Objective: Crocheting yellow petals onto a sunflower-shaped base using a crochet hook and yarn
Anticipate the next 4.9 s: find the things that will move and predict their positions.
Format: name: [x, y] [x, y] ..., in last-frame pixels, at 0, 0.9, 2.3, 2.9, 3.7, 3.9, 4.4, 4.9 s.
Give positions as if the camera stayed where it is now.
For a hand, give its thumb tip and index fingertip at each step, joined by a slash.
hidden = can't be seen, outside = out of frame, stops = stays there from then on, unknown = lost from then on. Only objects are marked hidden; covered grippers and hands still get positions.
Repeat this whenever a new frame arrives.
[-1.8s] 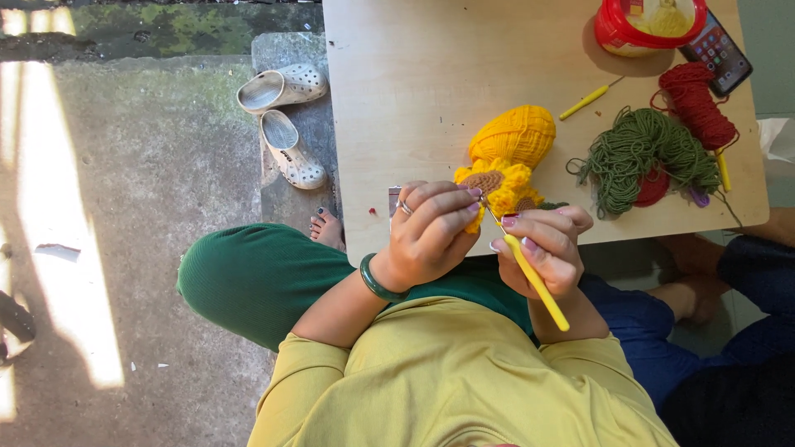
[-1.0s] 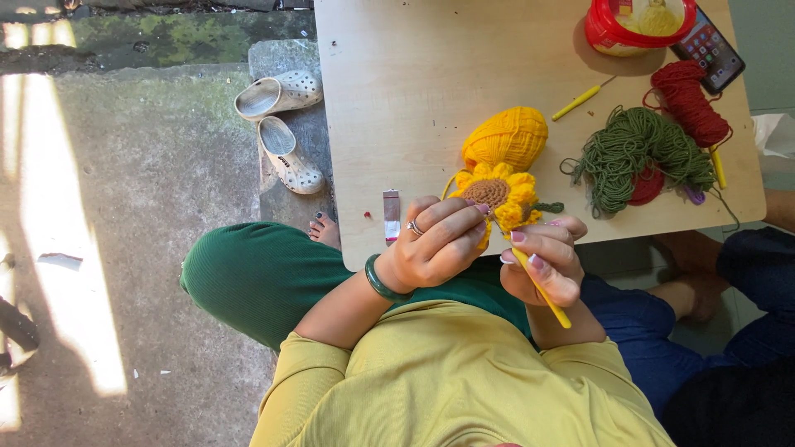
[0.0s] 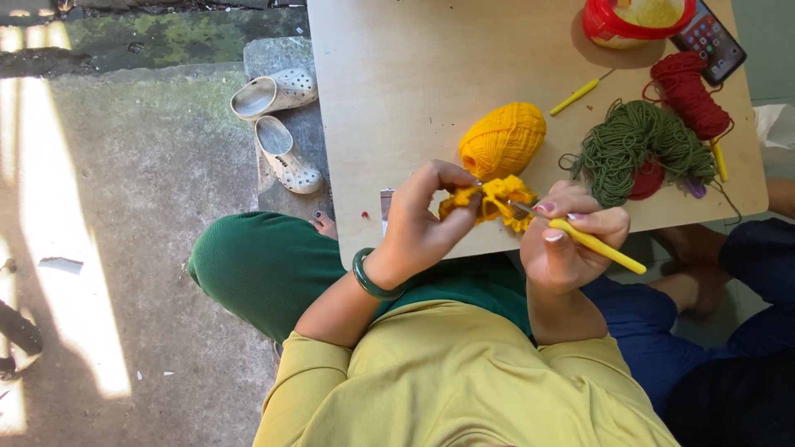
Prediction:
yellow crocheted sunflower with brown center: [489, 202] [492, 200] [516, 193] [514, 206] [502, 204] [502, 206] [502, 208] [510, 212]
yellow-handled crochet hook: [584, 238] [557, 211] [583, 206] [589, 211] [605, 214] [603, 234] [580, 278] [552, 274]
left hand: [466, 196]/[467, 177] [476, 183]/[469, 165] [475, 213]/[490, 216] [521, 215]/[510, 168] [508, 210]/[505, 140] [501, 213]/[498, 144] [496, 217]/[490, 150] [506, 226]/[503, 181]
right hand: [553, 230]/[575, 226] [530, 193]/[546, 196] [559, 181]/[575, 189] [562, 195]/[580, 199] [558, 219]/[577, 210] [543, 229]/[565, 223] [522, 252]/[544, 253] [513, 258]/[544, 268]

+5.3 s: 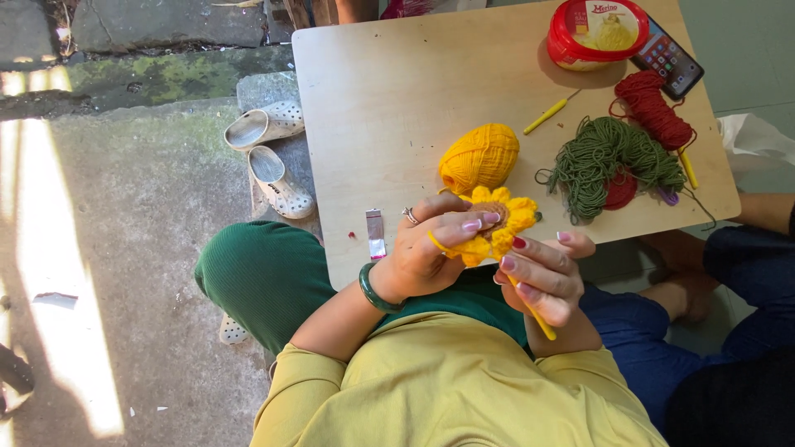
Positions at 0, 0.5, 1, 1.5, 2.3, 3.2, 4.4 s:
yellow crocheted sunflower with brown center: [493, 222] [494, 225] [499, 235] [497, 234] [498, 233] [468, 238] [488, 240]
yellow-handled crochet hook: [528, 302] [524, 305] [527, 315] [529, 301] [530, 294] [548, 289] [545, 324]
left hand: [486, 242]/[482, 226] [485, 253]/[485, 253] [490, 266]/[486, 277] [488, 265]/[487, 269] [492, 254]/[477, 252] [469, 248]/[459, 160] [462, 269]/[477, 306]
right hand: [487, 282]/[516, 292] [487, 285]/[514, 297] [486, 295]/[515, 307] [489, 288]/[521, 298] [489, 279]/[521, 286] [494, 271]/[505, 265] [500, 297]/[523, 311]

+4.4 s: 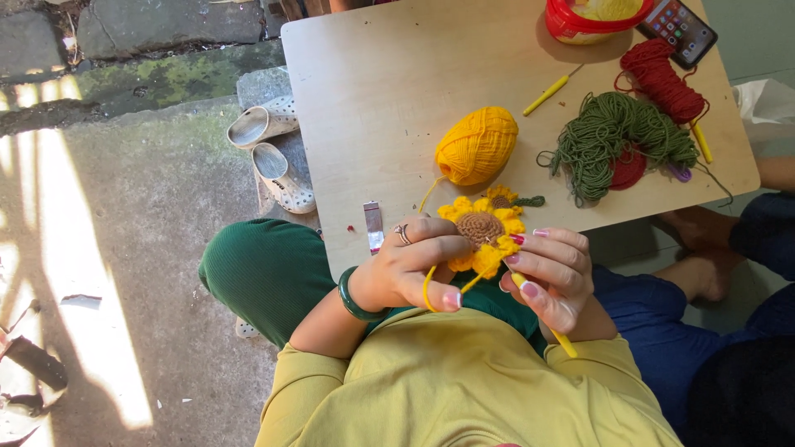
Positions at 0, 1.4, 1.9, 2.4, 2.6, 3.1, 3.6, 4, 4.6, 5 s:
yellow crocheted sunflower with brown center: [481, 230] [526, 234] [508, 249] [495, 252] [478, 248] [480, 220] [489, 216] [494, 224] [515, 246] [495, 236]
yellow-handled crochet hook: [544, 313] [536, 175] [551, 184] [550, 186] [570, 218] [535, 302] [516, 295] [521, 296] stops
left hand: [456, 260]/[467, 299] [465, 268]/[459, 256] [469, 229]/[472, 210] [480, 228]/[482, 221] [468, 218]/[471, 214] [457, 242]/[476, 207] [458, 232]/[471, 212] [472, 251]/[486, 237] [490, 264]/[490, 225] [466, 250]/[479, 218]
right hand: [498, 287]/[520, 300] [552, 187]/[543, 182] [547, 210]/[543, 197] [535, 221]/[535, 206] [529, 241]/[538, 226] [492, 271]/[492, 274] [485, 273]/[494, 279] [490, 273]/[513, 288] [495, 275]/[525, 299] [493, 266]/[520, 288]

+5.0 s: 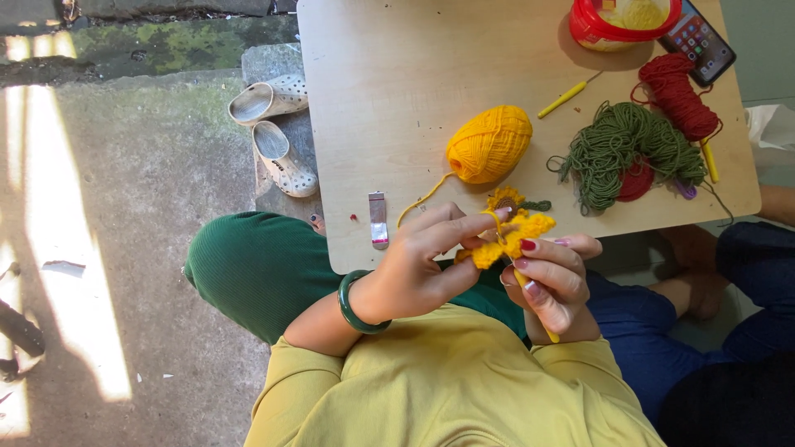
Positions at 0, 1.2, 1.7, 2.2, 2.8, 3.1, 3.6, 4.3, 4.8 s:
yellow crocheted sunflower with brown center: [509, 238] [470, 227] [474, 226] [476, 231] [499, 219] [484, 208] [476, 209] [466, 224] [464, 229]
yellow-handled crochet hook: [533, 298] [569, 272] [587, 234] [573, 222] [595, 244] [574, 234] [561, 224] [548, 214] [562, 242]
left hand: [479, 250]/[498, 219] [469, 227]/[476, 222] [477, 225]/[481, 222] [482, 230]/[491, 224] [496, 244]/[516, 212] [508, 217]/[507, 173] [510, 218]/[503, 145] [484, 244]/[504, 156] [479, 253]/[518, 170]
right hand: [502, 268]/[529, 292] [513, 261]/[535, 258] [532, 225]/[553, 223] [542, 229]/[557, 219] [551, 244]/[560, 230] [546, 229]/[554, 221] [538, 222]/[545, 217] [539, 220]/[539, 214] [529, 251]/[539, 237]

